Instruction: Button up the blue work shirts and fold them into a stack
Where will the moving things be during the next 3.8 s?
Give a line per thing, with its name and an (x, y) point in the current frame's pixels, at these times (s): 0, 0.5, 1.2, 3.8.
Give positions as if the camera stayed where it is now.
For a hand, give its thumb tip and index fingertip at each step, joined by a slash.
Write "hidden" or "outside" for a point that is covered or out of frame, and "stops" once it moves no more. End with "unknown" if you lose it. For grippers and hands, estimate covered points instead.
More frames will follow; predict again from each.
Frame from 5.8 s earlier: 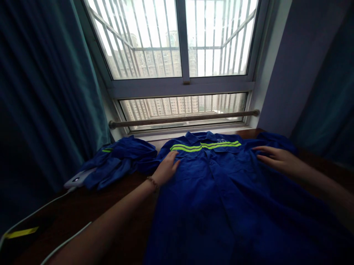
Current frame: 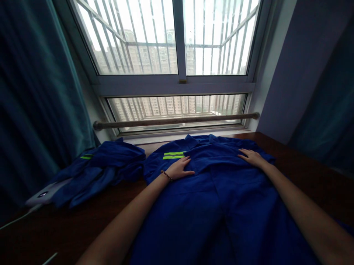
dark blue work shirt with reflective stripes: (216, 188) (215, 187) (215, 187) (229, 190)
left hand: (193, 172)/(193, 159) (193, 170)/(192, 159) (189, 162)/(193, 161) (178, 180)/(172, 165)
right hand: (239, 156)/(239, 150) (230, 161)/(224, 148) (225, 153)/(222, 152) unknown

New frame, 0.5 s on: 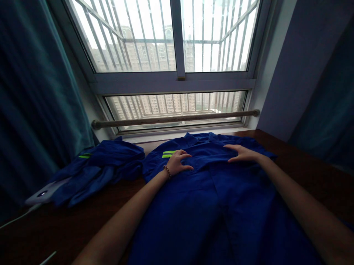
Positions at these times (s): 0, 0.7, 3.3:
dark blue work shirt with reflective stripes: (215, 185) (214, 186) (228, 188)
left hand: (192, 168)/(191, 157) (188, 161)/(192, 159) (177, 178)/(171, 164)
right hand: (229, 159)/(224, 146) (225, 151)/(221, 150) unknown

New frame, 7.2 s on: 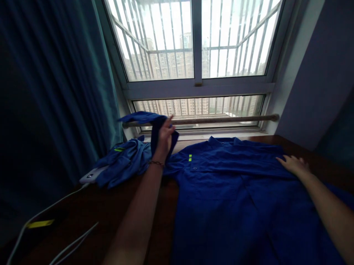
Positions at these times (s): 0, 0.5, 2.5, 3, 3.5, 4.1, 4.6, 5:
dark blue work shirt with reflective stripes: (243, 188) (244, 190) (237, 180) (218, 166) (227, 190) (227, 199) (226, 211) (228, 218)
left hand: (175, 130)/(175, 120) (211, 158)/(213, 153) (194, 145)/(193, 144) (174, 117)/(172, 114) (164, 194)/(163, 181) (152, 196)/(153, 195) (144, 235)/(157, 230) outside/(150, 258)

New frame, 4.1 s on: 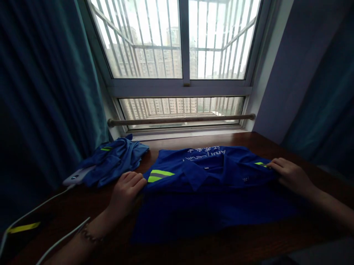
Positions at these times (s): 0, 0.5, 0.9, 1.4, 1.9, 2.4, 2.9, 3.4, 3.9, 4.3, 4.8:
dark blue work shirt with reflective stripes: (210, 184) (209, 193) (211, 198) (212, 197) (213, 201) (211, 194) (231, 190) (237, 182) (275, 179) (275, 180) (280, 166)
left hand: (146, 187)/(147, 187) (140, 220)/(151, 215) (137, 245)/(147, 235) (147, 252)/(151, 241) (145, 250)/(155, 233) (156, 229)/(173, 224) (165, 203)/(182, 195) (162, 201)/(175, 191) (164, 202)/(174, 195) (164, 203)/(174, 197) (164, 204)/(174, 198)
right hand: (279, 174)/(268, 170) (283, 204)/(265, 191) (296, 214)/(275, 201) (270, 216)/(257, 196) (270, 219)/(262, 210) (257, 232)/(237, 195) (225, 192)/(233, 191) (226, 167)/(224, 158) (261, 157)/(261, 152) (247, 182)/(250, 170) (255, 163)/(258, 156)

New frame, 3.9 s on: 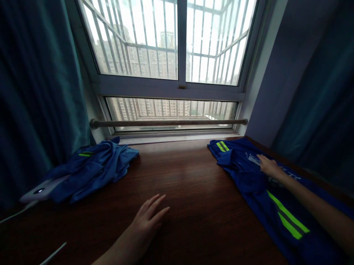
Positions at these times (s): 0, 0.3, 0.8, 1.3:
dark blue work shirt with reflective stripes: (271, 184) (273, 186) (275, 171) (266, 163)
left hand: (156, 219)/(169, 208) (157, 219)/(169, 210) (157, 220)/(168, 212) (154, 226)/(166, 214)
right hand: (257, 162)/(256, 156) (246, 189)/(247, 175) (251, 168)/(253, 160) (245, 159)/(250, 156)

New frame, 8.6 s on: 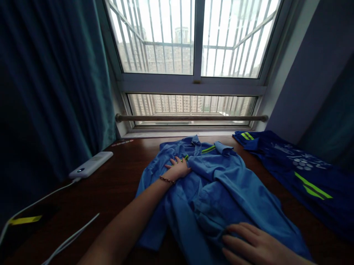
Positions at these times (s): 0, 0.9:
light blue work shirt with thin stripe: (213, 195) (202, 179)
left hand: (191, 166)/(183, 158) (224, 257)/(226, 243)
right hand: (242, 262)/(220, 252) (306, 156)/(301, 165)

